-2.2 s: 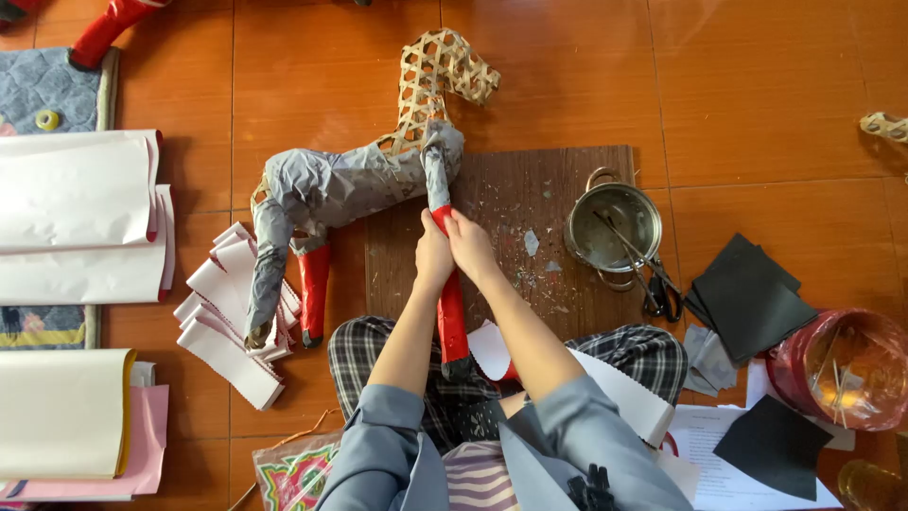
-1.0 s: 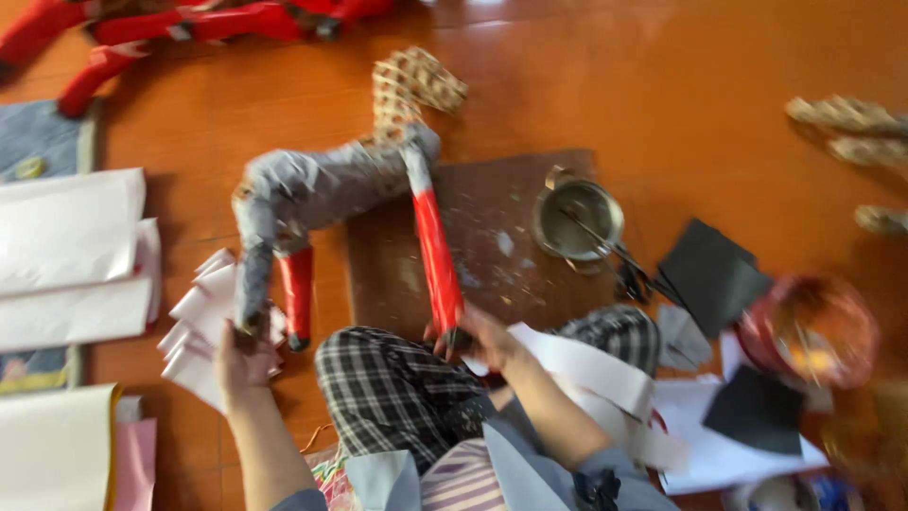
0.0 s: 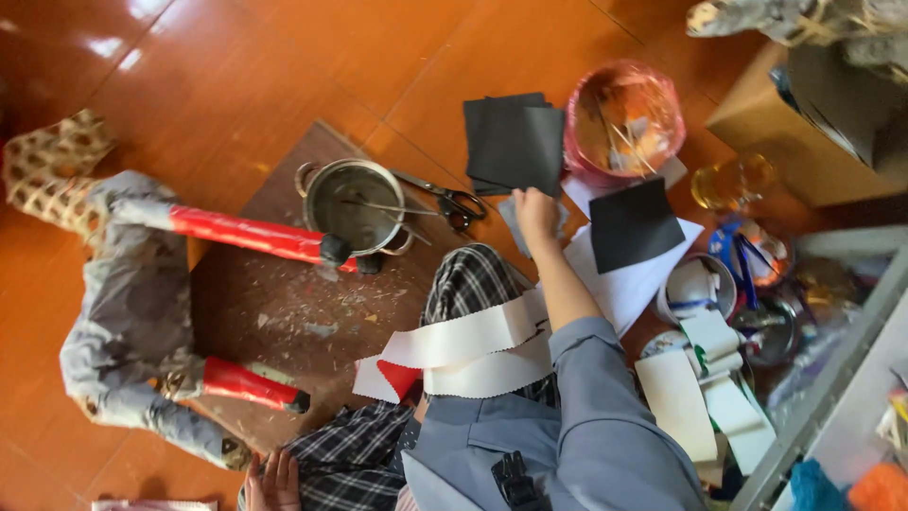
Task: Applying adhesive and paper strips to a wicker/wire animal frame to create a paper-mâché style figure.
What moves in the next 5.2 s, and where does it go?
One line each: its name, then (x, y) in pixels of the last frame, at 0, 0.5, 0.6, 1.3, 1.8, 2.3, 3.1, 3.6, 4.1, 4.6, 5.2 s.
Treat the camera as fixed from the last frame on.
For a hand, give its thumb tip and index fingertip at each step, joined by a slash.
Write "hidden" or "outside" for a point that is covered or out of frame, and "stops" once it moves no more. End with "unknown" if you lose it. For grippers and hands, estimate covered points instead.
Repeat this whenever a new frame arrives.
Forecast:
wicker horse frame with grey body and red legs: (139, 291) (139, 291) (139, 291) (139, 291) (139, 291) (139, 291) (130, 369) stops
black paper square: (633, 224) (648, 225) (649, 226) (359, 397) (330, 419) (311, 451) (333, 488) (326, 501) outside (321, 507) outside
left hand: (243, 470)/(251, 445) (249, 447)/(256, 426) (255, 448)/(259, 426) (341, 423)/(354, 414) (302, 436)/(317, 413) (273, 467)/(285, 448) outside/(305, 493) outside/(305, 498) outside outside outside
right hand: (515, 190)/(526, 200) (595, 212)/(607, 212) (607, 220)/(614, 223) (377, 494)/(373, 477) (321, 402)/(317, 368) (299, 390)/(290, 376) (290, 481)/(251, 432) (331, 410)/(340, 407) (337, 450)/(339, 446) outside/(308, 510) (355, 502)/(315, 481)

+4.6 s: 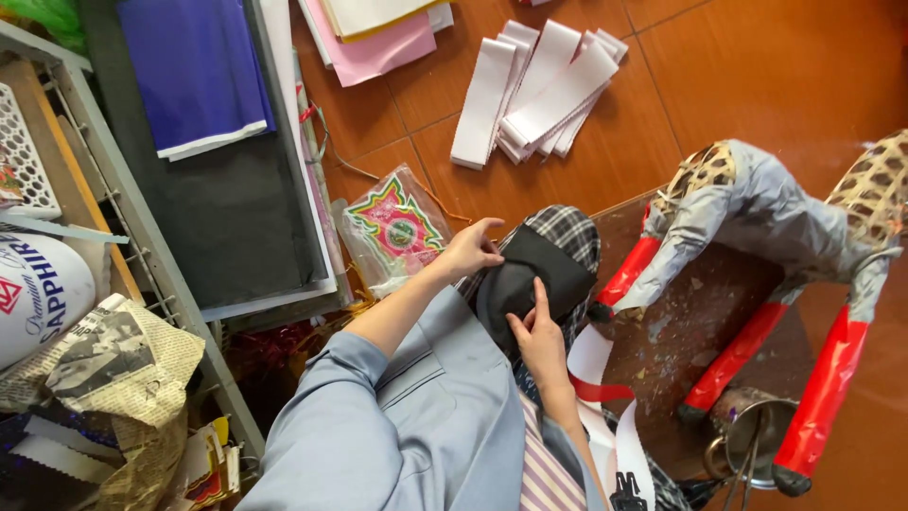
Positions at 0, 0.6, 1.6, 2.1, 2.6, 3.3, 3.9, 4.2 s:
black paper square: (532, 284) (589, 291) stops
left hand: (502, 262)/(504, 223) (456, 185)/(463, 185) (566, 205)/(558, 207) (574, 266)/(569, 264) (576, 262)/(574, 260) (572, 260)/(570, 257) (570, 281)/(569, 279) (578, 344)/(597, 339)
right hand: (509, 317)/(540, 277) (529, 322)/(560, 292) outside outside outside outside outside outside

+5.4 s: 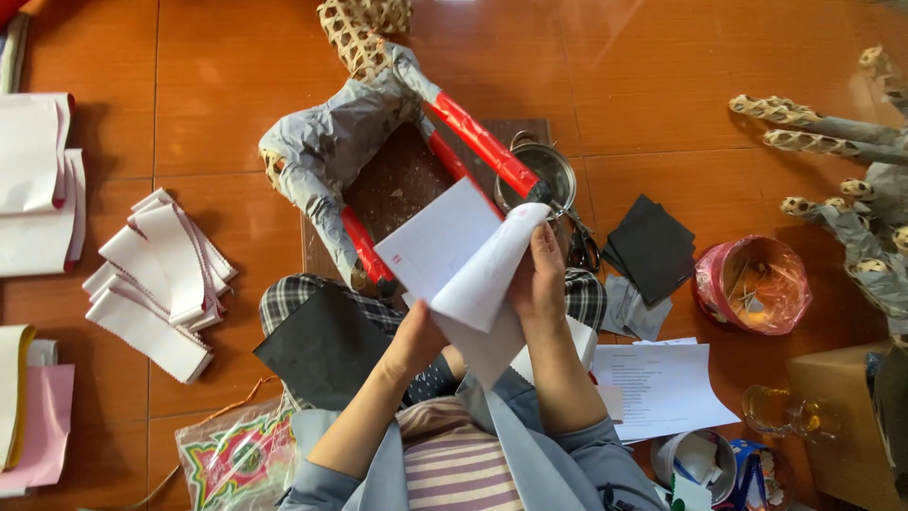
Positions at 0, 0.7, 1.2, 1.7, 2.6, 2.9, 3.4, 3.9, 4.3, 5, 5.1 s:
white paper sheet with handwriting: (485, 277) (461, 239) (453, 250) (437, 266) (448, 257) (454, 252) (444, 248) (446, 297) (437, 299) (377, 274) (370, 262)
plain white paper sheets: (433, 248) (442, 244) (418, 257) (302, 296) (160, 446) (172, 448) (172, 430) stops
left hand: (424, 302)/(463, 279) (451, 293)/(448, 265) (426, 295)/(432, 275) (266, 322)/(265, 335) (109, 475)/(117, 477) (122, 491)/(137, 495) (333, 290)/(333, 277) (424, 317)/(430, 315) (413, 320)/(421, 321) (360, 286)/(381, 276) (361, 284)/(382, 273)
right hand: (544, 226)/(523, 212) (451, 296)/(452, 279) (450, 281)/(449, 281) (500, 237)/(497, 232) (507, 224)/(499, 222) (512, 220)/(504, 219) (503, 217)/(495, 216) (480, 297)/(475, 291) (474, 300)/(471, 287) (406, 342)/(376, 285) (402, 312)/(382, 291)

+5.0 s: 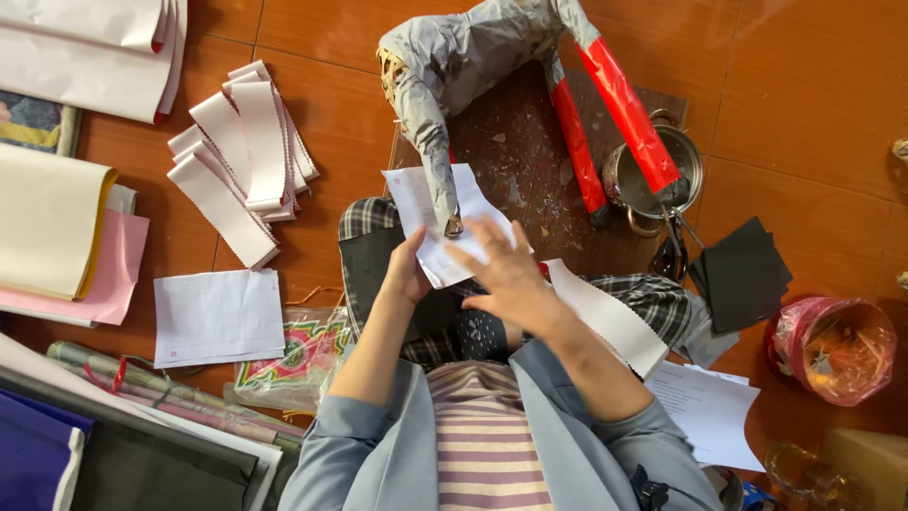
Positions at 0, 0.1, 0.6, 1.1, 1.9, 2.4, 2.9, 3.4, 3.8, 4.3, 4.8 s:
wicker horse frame with grey body and red legs: (480, 51) (480, 51) (484, 45) (483, 54) (474, 58) (478, 60) (477, 61) (470, 61) (472, 67) (466, 70) (477, 69)
black paper square: (375, 277) (375, 277) (375, 277) (375, 277) (375, 277) (375, 277) (375, 277) (375, 277) (375, 277) (457, 275) (459, 269)
white paper sheet with handwriting: (451, 227) (454, 220) (449, 209) (464, 221) (484, 224) (471, 212) (454, 216) (446, 221) (446, 223) (443, 224) (455, 222)
left hand: (423, 226)/(446, 222) (425, 225)/(448, 220) (445, 213)/(439, 200) (455, 198)/(445, 178) (465, 200)/(446, 178) (462, 200)/(456, 183) (463, 203)/(454, 183) (458, 193)/(455, 188) (455, 199)/(450, 196) (451, 202)/(446, 197) (438, 199)/(391, 164)
right hand: (462, 307)/(451, 242) (465, 275)/(452, 248) (449, 184)/(464, 180) (439, 180)/(458, 152) (480, 287)/(482, 262) (470, 205)/(466, 211) (468, 202)/(465, 198) (459, 197)/(452, 194) (445, 274)/(456, 284) (469, 269)/(465, 249) (476, 262)/(463, 232)

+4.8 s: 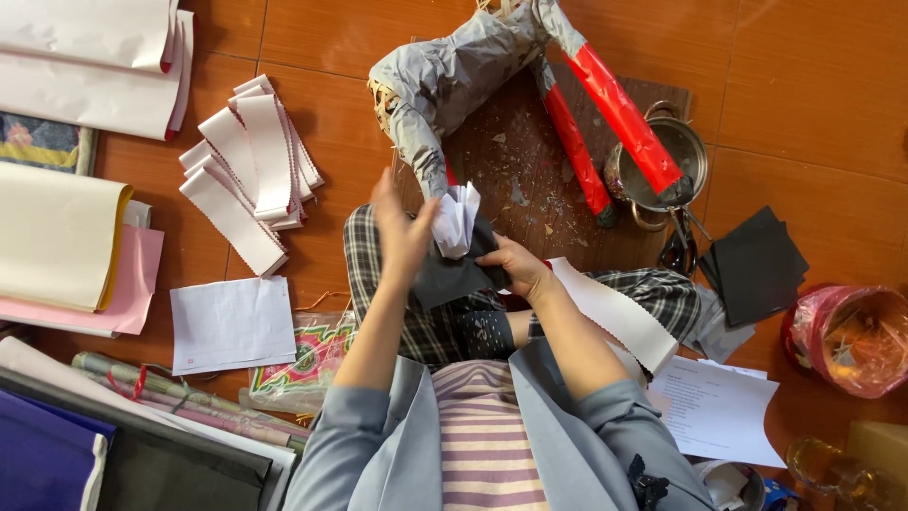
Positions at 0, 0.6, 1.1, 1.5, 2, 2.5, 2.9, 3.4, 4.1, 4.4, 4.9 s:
black paper square: (457, 270) (458, 261) (446, 249) (448, 244) (463, 239) (467, 240) (466, 238) (458, 240) (457, 240) (455, 240) (448, 241)
white paper sheet with handwriting: (455, 220) (455, 220) (457, 209) (457, 199) (453, 202) (456, 204) (451, 206) (448, 206) (438, 206) (434, 200) (431, 199)
left hand: (436, 199)/(387, 168) (421, 249)/(444, 240) (405, 245)/(453, 240) (462, 262)/(457, 237) (447, 221)/(444, 204) (456, 222)/(446, 196) (459, 220)/(452, 199) (457, 218)/(462, 210) (451, 213)/(458, 209) (440, 205)/(454, 203) (445, 209)/(446, 206)
right hand: (478, 260)/(464, 231) (502, 246)/(487, 205) (455, 241)/(460, 233) (453, 223)/(461, 219) (451, 218)/(457, 207) (475, 203)/(471, 188) (474, 258)/(474, 250) (462, 208)/(461, 213) (453, 210)/(457, 197) (450, 207)/(445, 197) (458, 212)/(443, 184)

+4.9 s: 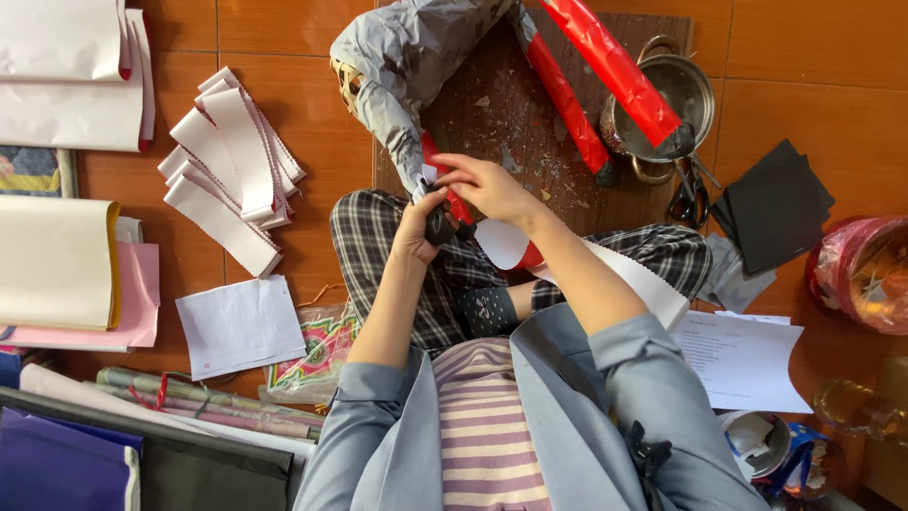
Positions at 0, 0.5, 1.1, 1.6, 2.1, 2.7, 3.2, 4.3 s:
wicker horse frame with grey body and red legs: (428, 37) (428, 31) (429, 36) (391, 43) (417, 21) (431, 17) (425, 12) (425, 12)
black paper square: (441, 223) (428, 224) (421, 234) (422, 235) (438, 198) hidden hidden hidden
white paper sheet with handwriting: (427, 179) (416, 184) (412, 192) hidden hidden hidden hidden (436, 153)
long red and white paper strip: (636, 287) (615, 293) (624, 191) (582, 229) (521, 146) (394, 242) (397, 236) (546, 184)
left hand: (441, 188)/(442, 185) (427, 191)/(434, 186) (416, 194)/(431, 189) (422, 192)/(425, 199) (434, 154)/(436, 161) (405, 150)/(458, 156) (426, 182)/(427, 173) (411, 192)/(394, 183)
right hand: (453, 190)/(434, 163) (496, 263)/(502, 261) (628, 134)/(633, 124) (562, 157)/(572, 113) (494, 169)/(482, 142) (437, 214)/(414, 202) (434, 219)/(424, 186) (468, 184)/(474, 189)

